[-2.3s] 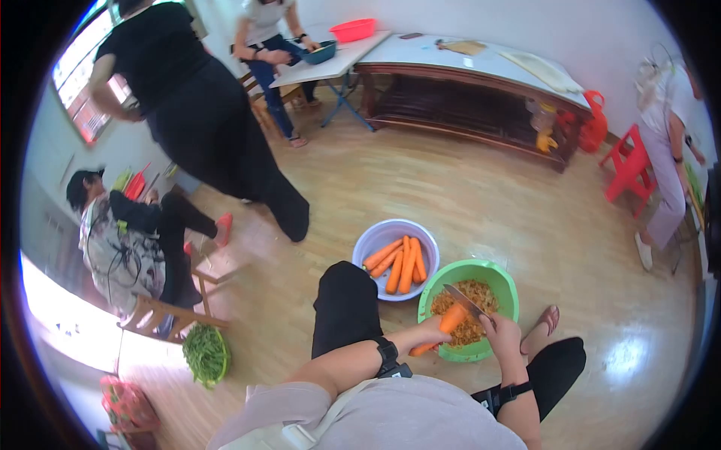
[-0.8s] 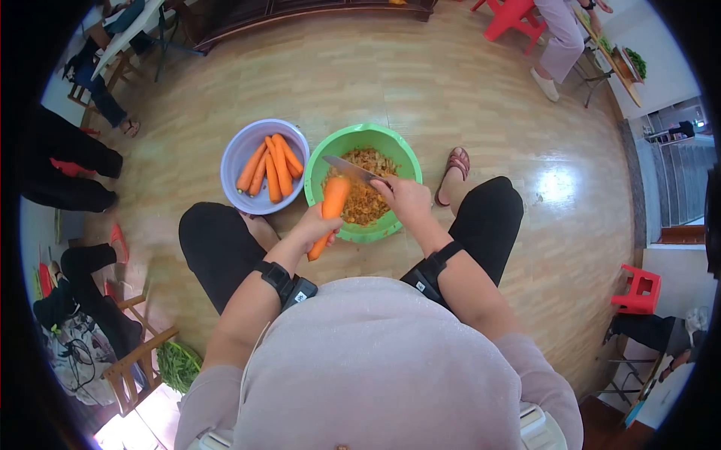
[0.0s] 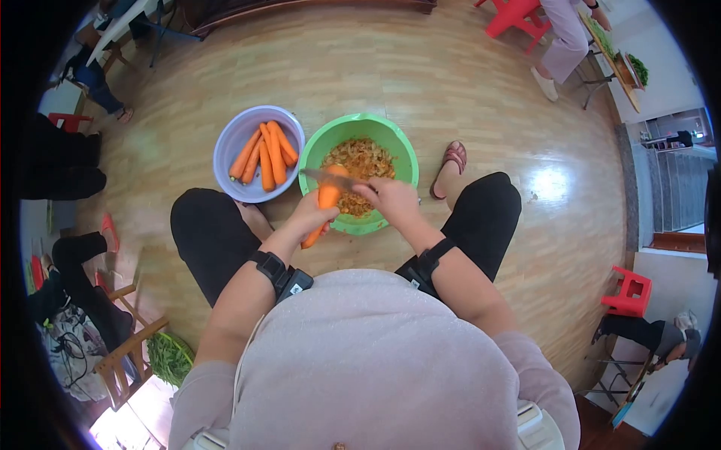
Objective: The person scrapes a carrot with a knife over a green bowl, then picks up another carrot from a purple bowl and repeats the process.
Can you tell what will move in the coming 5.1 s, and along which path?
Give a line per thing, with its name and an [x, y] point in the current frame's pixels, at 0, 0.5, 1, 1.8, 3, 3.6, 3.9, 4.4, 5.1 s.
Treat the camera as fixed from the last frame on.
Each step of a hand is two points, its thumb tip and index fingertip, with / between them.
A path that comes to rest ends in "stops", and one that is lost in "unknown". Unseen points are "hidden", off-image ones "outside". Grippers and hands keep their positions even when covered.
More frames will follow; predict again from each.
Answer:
kitchen knife: [340, 182] [332, 179] [335, 179] [358, 162] [344, 172] [349, 166] [349, 171] [343, 173] [367, 170]
right hand: [357, 189]/[371, 190] [349, 189]/[368, 189] [353, 188]/[372, 190] [375, 176]/[390, 182] [364, 183]/[373, 185] [367, 178]/[381, 182] [365, 181]/[380, 186] [360, 183]/[376, 186] [373, 179]/[389, 186]

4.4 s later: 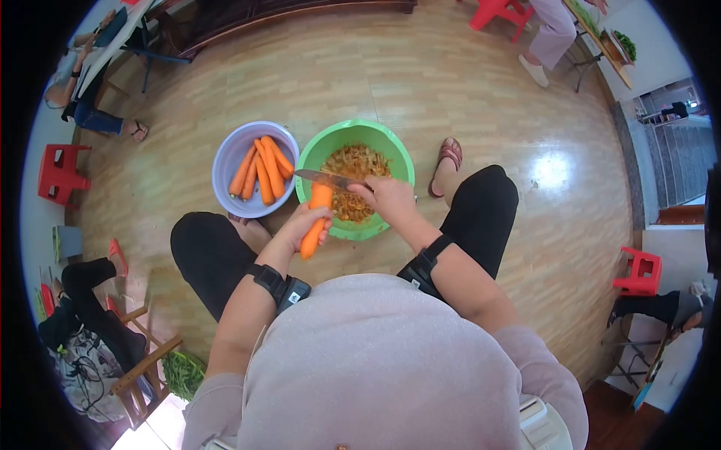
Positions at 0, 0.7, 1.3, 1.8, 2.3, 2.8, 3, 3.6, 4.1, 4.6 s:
large orange carrot: [317, 218] [322, 216] [319, 216] [317, 219] [321, 214] [320, 216] [321, 214] [324, 209] [324, 212] [323, 204]
kitchen knife: [335, 181] [359, 176] [343, 175] [333, 183] [333, 181] [341, 177] [337, 189] [357, 171] [351, 180] [357, 172]
right hand: [352, 189]/[369, 191] [365, 184]/[382, 189] [358, 185]/[375, 188] [351, 191]/[368, 192] [352, 191]/[368, 192] [358, 187]/[371, 191] [351, 197]/[367, 199] [370, 184]/[378, 183] [366, 193]/[375, 187] [367, 182]/[373, 180]

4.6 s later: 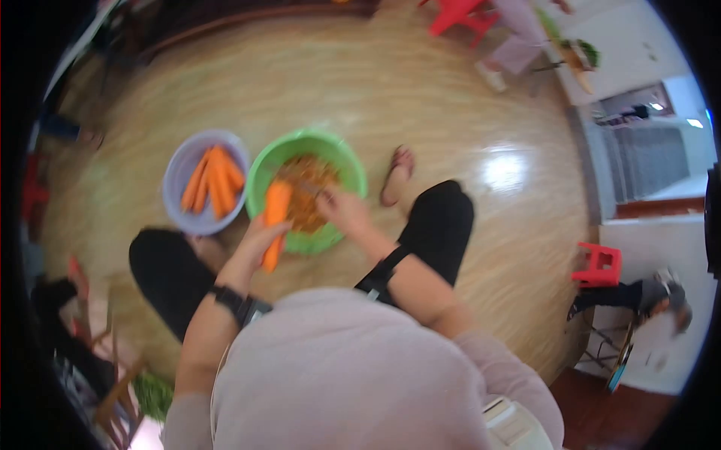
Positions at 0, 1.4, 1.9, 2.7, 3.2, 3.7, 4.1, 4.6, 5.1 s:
kitchen knife: [308, 188] [293, 193] [299, 194] [301, 185] [297, 191] [298, 188] [303, 191] [287, 205] [282, 215]
left hand: [289, 223]/[283, 218] [285, 231]/[280, 218] [284, 232]/[280, 219] [287, 233]/[284, 218] [286, 235]/[281, 213] [283, 237]/[280, 213] [282, 243]/[280, 220] [278, 240]/[274, 219] [285, 234]/[279, 216]
right hand: [318, 199]/[323, 196] [308, 203]/[326, 207] [311, 203]/[327, 206] [315, 196]/[324, 203] [310, 199]/[322, 208] [312, 198]/[325, 210] [313, 198]/[324, 209] [303, 210]/[319, 213] [298, 218]/[315, 219]

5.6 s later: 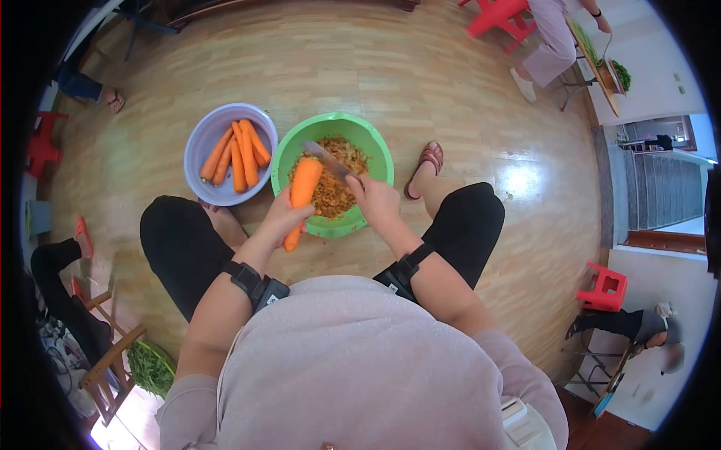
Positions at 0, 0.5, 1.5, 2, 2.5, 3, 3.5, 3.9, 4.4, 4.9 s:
kitchen knife: [336, 166] [322, 175] [323, 172] [331, 166] [335, 165] [329, 170] [337, 172] [330, 164] [339, 165] [331, 170]

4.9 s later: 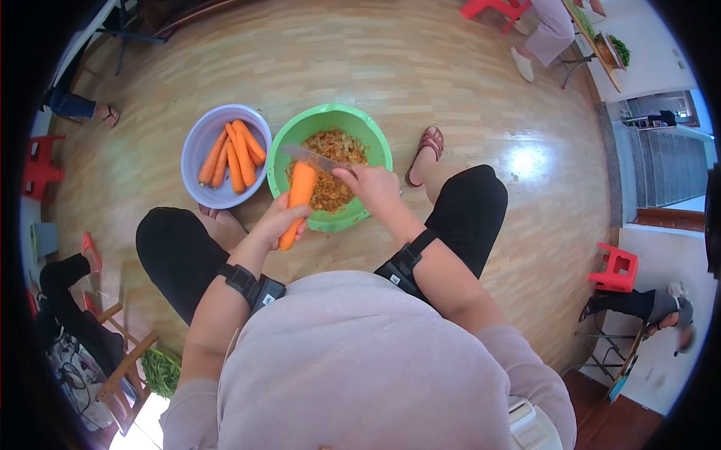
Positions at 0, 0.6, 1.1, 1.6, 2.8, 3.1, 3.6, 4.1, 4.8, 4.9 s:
left hand: [311, 210]/[309, 198] [314, 214]/[310, 196] [310, 216]/[306, 188] [308, 219]/[306, 192] [314, 213]/[312, 192] [318, 216]/[311, 192] [313, 217]/[306, 203] [309, 213]/[303, 207] [316, 218]/[314, 211] [315, 221]/[312, 214]
right hand: [336, 173]/[356, 181] [344, 168]/[360, 176] [342, 165]/[356, 175] [343, 168]/[358, 177] [338, 171]/[354, 178] [344, 169]/[354, 171] [342, 172]/[358, 175] [332, 184]/[341, 182] [355, 163]/[361, 162] [360, 160]/[367, 164]

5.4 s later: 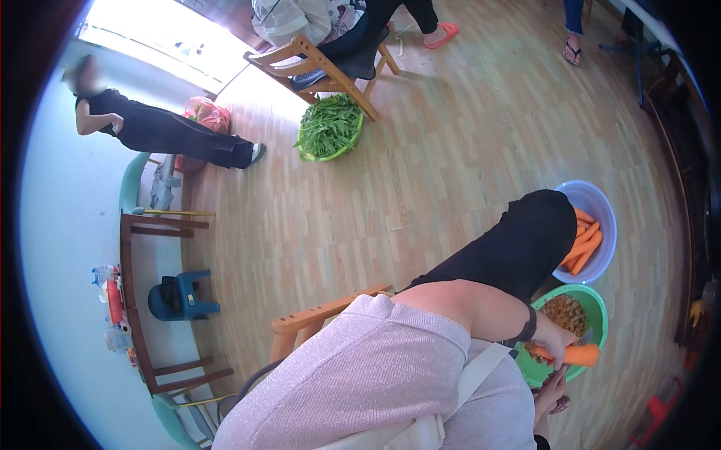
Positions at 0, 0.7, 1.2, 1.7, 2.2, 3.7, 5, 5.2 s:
large orange carrot: [566, 354] [569, 348] [564, 346] [560, 345] [554, 342] [552, 339] [558, 348] [556, 346]
kitchen knife: [584, 339] [586, 350] [588, 359] [583, 359] [581, 359] [578, 357] [578, 356] [578, 366]
left hand: [554, 369]/[569, 355] [561, 364]/[564, 357] [554, 365]/[566, 350] [557, 360]/[559, 350] [551, 355]/[554, 345] [546, 351]/[550, 339] [548, 360]/[556, 352] [544, 357]/[551, 349]
right hand: [565, 369]/[552, 373] [559, 369]/[551, 370] [577, 377]/[566, 384] [574, 375]/[564, 382] [572, 374]/[561, 383] [570, 372]/[560, 380] [569, 371]/[560, 374] [570, 375]/[560, 380]

